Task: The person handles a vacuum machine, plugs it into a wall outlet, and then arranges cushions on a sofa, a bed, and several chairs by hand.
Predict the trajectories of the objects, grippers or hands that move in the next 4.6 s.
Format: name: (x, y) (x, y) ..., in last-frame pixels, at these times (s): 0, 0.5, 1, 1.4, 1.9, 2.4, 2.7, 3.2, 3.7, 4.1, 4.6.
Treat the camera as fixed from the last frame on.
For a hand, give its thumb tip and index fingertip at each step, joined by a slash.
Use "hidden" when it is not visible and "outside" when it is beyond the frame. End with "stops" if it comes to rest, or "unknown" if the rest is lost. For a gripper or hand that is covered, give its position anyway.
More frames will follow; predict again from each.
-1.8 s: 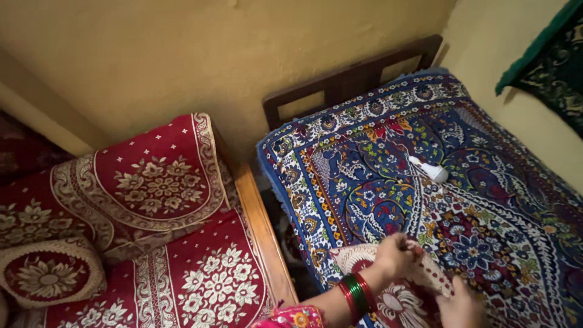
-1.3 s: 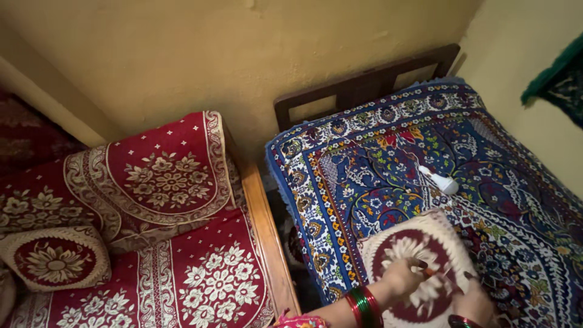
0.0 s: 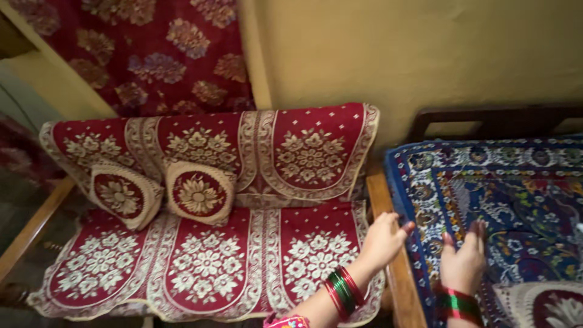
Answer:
left hand: (413, 224)/(398, 217) (316, 206)/(306, 198) (328, 199)/(319, 193) (338, 185)/(329, 181) (313, 186)/(306, 184) (275, 187)/(271, 186) (248, 193)/(244, 188) (232, 192)/(222, 179) (230, 169)/(218, 158) (228, 161)/(214, 152) (214, 163)/(203, 157)
right hand: (446, 235)/(475, 223) (391, 211)/(409, 194) (370, 190)/(383, 172) (378, 174)/(393, 158) (350, 171)/(364, 152) (317, 176)/(333, 157) (292, 182)/(309, 162) (268, 188)/(276, 168) (262, 173)/(267, 151) (257, 166)/(260, 144) (247, 168)/(248, 147)

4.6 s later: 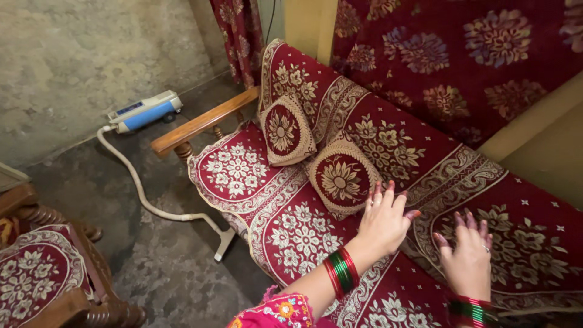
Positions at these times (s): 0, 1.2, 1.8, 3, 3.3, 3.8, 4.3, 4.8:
left hand: (417, 212)/(403, 190) (350, 170)/(341, 160) (342, 140)/(332, 133) (367, 142)/(357, 134) (370, 142)/(362, 135) (379, 153)/(370, 147) (365, 177)/(364, 170) (350, 166)/(354, 158)
right hand: (437, 235)/(459, 214) (381, 193)/(395, 181) (376, 155)/(386, 139) (385, 156)/(395, 139) (386, 157)/(396, 141) (383, 166)/(394, 147) (379, 177)/(388, 164) (363, 175)/(373, 160)

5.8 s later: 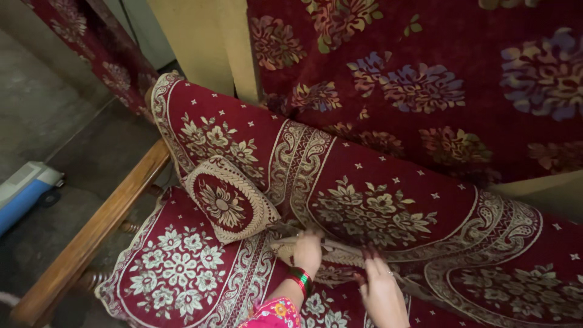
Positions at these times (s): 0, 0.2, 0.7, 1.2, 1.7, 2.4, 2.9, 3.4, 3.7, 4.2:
red and cream floral cushion: (328, 260) (331, 265) (327, 286) outside outside outside outside outside outside outside
left hand: (315, 241)/(320, 233) (325, 255)/(330, 252) (363, 268)/(363, 268) (427, 323)/(435, 312) (424, 327)/(386, 267) (391, 282)/(394, 268) (425, 313)/(447, 327) outside outside outside
right hand: (358, 274)/(365, 245) (361, 285)/(366, 250) (387, 304)/(392, 266) (416, 311)/(423, 283) outside outside outside outside outside unknown

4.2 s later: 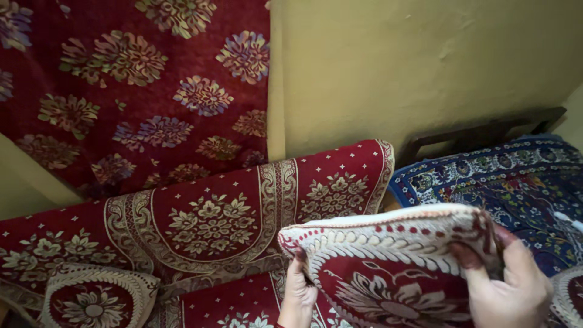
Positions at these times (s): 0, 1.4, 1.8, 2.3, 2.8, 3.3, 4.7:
red and cream floral cushion: (396, 290) (407, 261) (455, 276) outside outside outside (542, 231)
left hand: (298, 250)/(311, 238) (307, 253)/(318, 225) (360, 246)/(358, 232) (425, 283)/(412, 267) (523, 311)/(494, 293) (547, 275)/(525, 269) (534, 232)/(534, 240)
right hand: (456, 248)/(487, 227) (521, 270)/(520, 254) (581, 316)/outside outside outside outside (556, 249)/(565, 244)

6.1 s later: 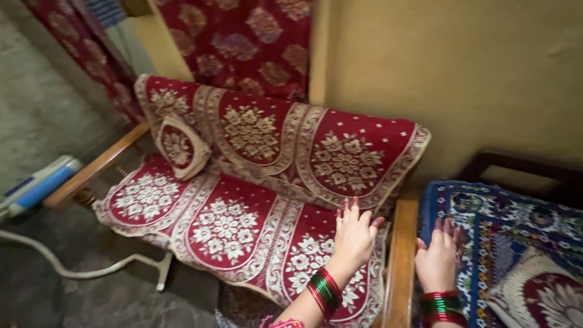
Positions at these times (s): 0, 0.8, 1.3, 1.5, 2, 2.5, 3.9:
left hand: (380, 221)/(370, 215) (322, 209)/(315, 206) (350, 203)/(341, 200) (346, 209)/(337, 206) (315, 213)/(306, 210) (255, 223)/(247, 220) (217, 183)/(211, 186)
right hand: (419, 241)/(438, 220) (354, 204)/(367, 178) (376, 198)/(387, 171) (371, 202)/(379, 177) (340, 203)/(347, 177) (284, 213)/(291, 186) (242, 177)/(242, 157)

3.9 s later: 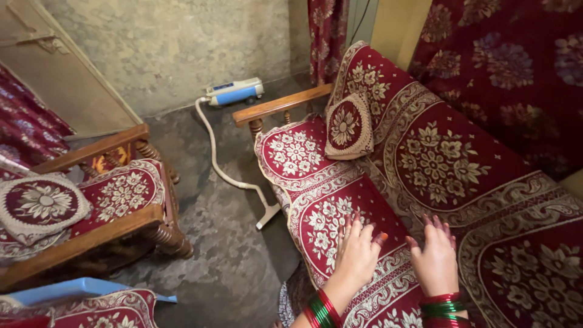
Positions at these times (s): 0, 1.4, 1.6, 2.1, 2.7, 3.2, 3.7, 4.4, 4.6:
red and cream floral cushion: (347, 128) (347, 128) (347, 128) (347, 128) (347, 128) (347, 128) (341, 132) (337, 143) (330, 139)
left hand: (384, 235)/(370, 225) (317, 160)/(317, 156) (330, 144)/(327, 142) (357, 132)/(354, 131) (348, 105)/(347, 100) (345, 109)/(351, 100) (353, 114)/(360, 106) (341, 144)/(345, 144) (339, 140)/(343, 138)
right hand: (409, 238)/(426, 216) (337, 163)/(351, 146) (345, 153)/(359, 137) (375, 147)/(389, 131) (365, 128)/(381, 115) (359, 120)/(369, 106) (357, 129)/(371, 119) (361, 126)/(375, 118) (363, 127)/(381, 113)

